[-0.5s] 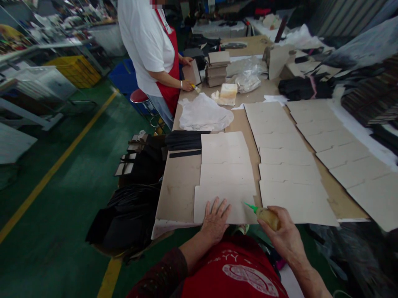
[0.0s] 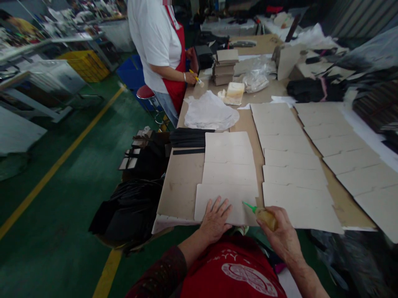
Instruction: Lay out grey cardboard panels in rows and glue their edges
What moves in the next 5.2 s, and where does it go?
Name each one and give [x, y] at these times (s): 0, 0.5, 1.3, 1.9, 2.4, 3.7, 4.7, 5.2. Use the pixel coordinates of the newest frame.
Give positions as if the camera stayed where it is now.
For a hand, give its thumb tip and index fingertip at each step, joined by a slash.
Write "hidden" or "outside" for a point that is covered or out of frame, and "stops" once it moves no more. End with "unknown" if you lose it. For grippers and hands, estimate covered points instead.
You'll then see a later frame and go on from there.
glue squeeze bottle with green nozzle: [265, 217] [265, 218] [262, 215] [259, 214] [263, 212] [220, 207] [234, 197] [268, 191]
left hand: [232, 227]/[232, 207] [232, 226]/[233, 207] [237, 236]/[240, 214] [236, 243]/[241, 215] [236, 243]/[241, 214] [199, 200]/[204, 191] [199, 196]/[204, 189] [204, 189]/[208, 183]
right hand: [260, 218]/[264, 210] [261, 219]/[264, 213] [258, 216]/[259, 211] [256, 214]/[256, 211] [260, 212]/[260, 208] [217, 209]/[217, 204] [228, 198]/[235, 193] [260, 189]/[270, 187]

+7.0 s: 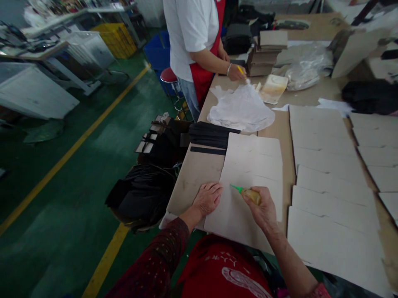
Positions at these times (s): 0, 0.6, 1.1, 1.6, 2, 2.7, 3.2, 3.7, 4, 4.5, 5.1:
glue squeeze bottle with green nozzle: [251, 195] [247, 193] [246, 194] [279, 193] [295, 181] [292, 175] [290, 177] [294, 176] [293, 177] [254, 169] [249, 165]
left hand: [220, 196]/[224, 190] [219, 197]/[224, 190] [220, 196]/[224, 190] [218, 189]/[221, 183] [222, 173]/[228, 166] stops
right hand: [245, 195]/[251, 191] [243, 192]/[245, 189] [241, 193]/[245, 190] [275, 190]/[284, 190] [289, 179]/[298, 178] [287, 173]/[292, 172] [284, 174]/[290, 173] [287, 174]/[293, 172] [285, 174]/[293, 174] [250, 169]/[255, 166] [246, 164]/[248, 162]

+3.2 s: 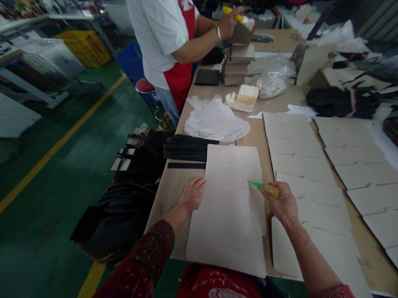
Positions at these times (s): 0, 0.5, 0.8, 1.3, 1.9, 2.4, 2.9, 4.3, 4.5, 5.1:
glue squeeze bottle with green nozzle: [269, 190] [272, 189] [271, 190] [233, 186] [227, 181] [231, 183] [227, 179] [228, 161] stops
right hand: [262, 188]/[269, 186] [265, 188]/[271, 184] [263, 189]/[271, 186] [229, 186]/[234, 181] [224, 181]/[226, 178] [227, 183]/[230, 180] [223, 180]/[226, 177] [225, 160]/[228, 157] stops

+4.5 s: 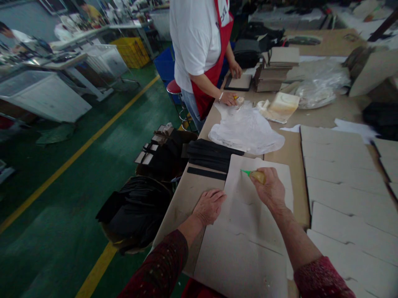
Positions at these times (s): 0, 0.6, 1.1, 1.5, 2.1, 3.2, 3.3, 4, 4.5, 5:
glue squeeze bottle with green nozzle: [257, 176] [258, 178] [313, 187] [303, 191] [302, 184] outside outside outside outside outside
right hand: [253, 176]/[257, 172] [252, 178]/[258, 174] [304, 185]/[317, 184] [296, 188]/[306, 186] [296, 183]/[300, 180] outside outside outside outside outside

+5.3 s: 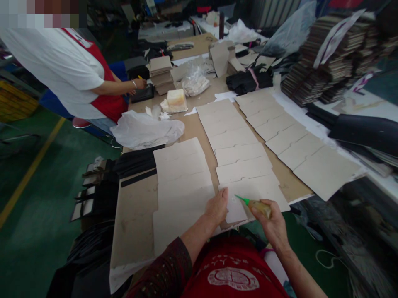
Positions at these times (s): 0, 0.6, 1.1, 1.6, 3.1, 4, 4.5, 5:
glue squeeze bottle with green nozzle: [259, 208] [298, 209] [293, 201] [297, 202] [291, 177] [280, 172] [279, 172] [282, 168]
right hand: [256, 208]/[261, 203] [292, 207]/[298, 205] [290, 200]/[291, 197] [291, 201]/[292, 197] [288, 179]/[291, 175] [277, 172]/[278, 168] [275, 171]/[277, 169] [278, 168]/[281, 165]

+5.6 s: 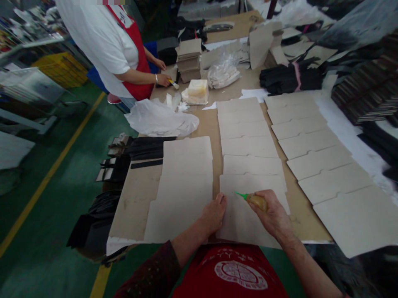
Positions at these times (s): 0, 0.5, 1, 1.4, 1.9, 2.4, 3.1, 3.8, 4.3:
glue squeeze bottle with green nozzle: [256, 201] [249, 203] [249, 200] [256, 194] [265, 176] [305, 180] [288, 178] [289, 177] [268, 175]
left hand: [218, 222]/[228, 198] [217, 223]/[227, 199] [217, 223]/[226, 199] [218, 225]/[226, 199] [228, 189]/[233, 177] [229, 189]/[234, 177] [226, 186]/[234, 178] stops
right hand: [251, 202]/[254, 196] [245, 203]/[245, 199] [248, 201]/[247, 198] [250, 193]/[256, 189] [258, 177]/[266, 171] [296, 180]/[309, 177] [282, 177]/[287, 174] [284, 175]/[288, 174] [262, 175]/[268, 170]

